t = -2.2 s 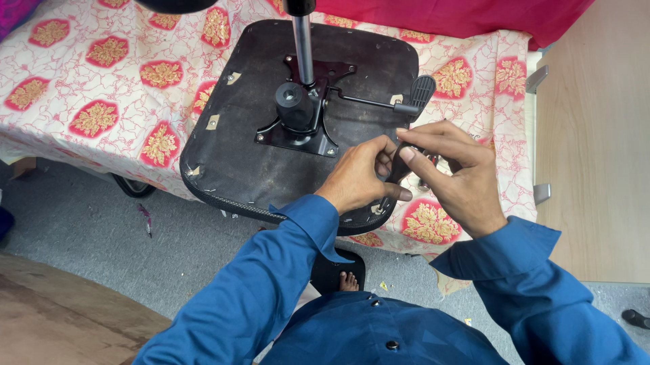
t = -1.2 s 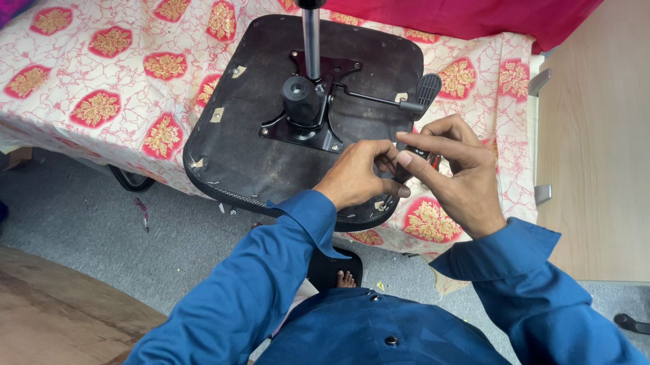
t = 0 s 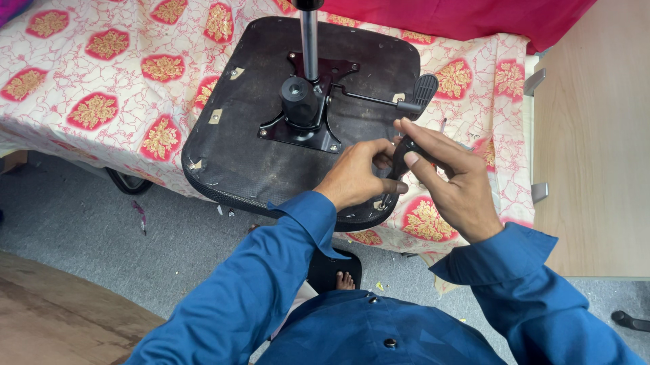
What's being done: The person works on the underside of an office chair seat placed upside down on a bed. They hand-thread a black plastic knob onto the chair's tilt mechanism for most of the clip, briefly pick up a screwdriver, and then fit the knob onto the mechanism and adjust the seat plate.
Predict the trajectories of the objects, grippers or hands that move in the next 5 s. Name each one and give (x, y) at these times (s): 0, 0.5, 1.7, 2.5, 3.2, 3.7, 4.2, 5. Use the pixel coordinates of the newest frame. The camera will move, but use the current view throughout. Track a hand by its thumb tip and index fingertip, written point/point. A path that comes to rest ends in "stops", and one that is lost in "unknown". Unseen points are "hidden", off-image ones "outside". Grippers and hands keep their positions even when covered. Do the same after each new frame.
right hand: (410, 160)/(404, 123) (411, 158)/(406, 131) (414, 159)/(412, 133) (410, 160)/(410, 131) (427, 151)/(418, 122) (428, 153)/(418, 126) (414, 159)/(412, 132) (412, 158)/(410, 132)

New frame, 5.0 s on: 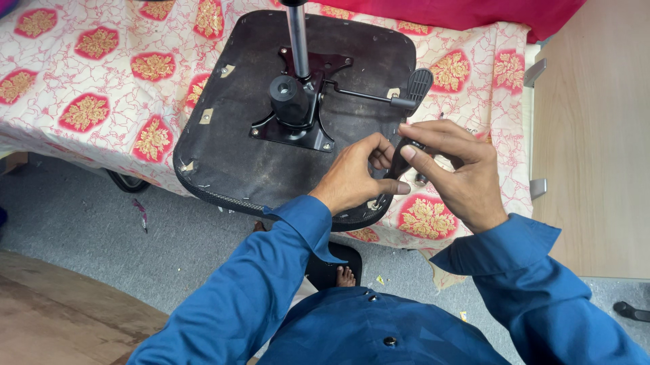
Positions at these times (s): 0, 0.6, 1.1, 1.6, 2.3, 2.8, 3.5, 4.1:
left hand: (408, 192)/(391, 162) (400, 190)/(395, 159) (401, 187)/(395, 150) (410, 192)/(402, 140) (398, 184)/(403, 125) (395, 185)/(397, 123) (413, 191)/(403, 117) (413, 193)/(404, 125)

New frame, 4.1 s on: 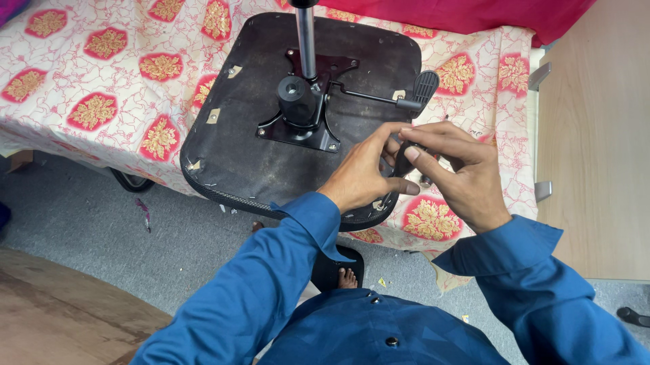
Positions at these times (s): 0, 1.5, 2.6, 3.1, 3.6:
black-handled screwdriver: (402, 165) (470, 114) (421, 143) stops
left hand: (418, 194)/(410, 127) (381, 145)/(372, 98) (318, 120)/(319, 125) (299, 114)/(299, 124) (271, 112)/(273, 123)
right hand: (410, 157)/(406, 132) (467, 115)/(485, 116) (399, 131)/(398, 141) (366, 139)/(362, 155) (418, 165)/(410, 179)

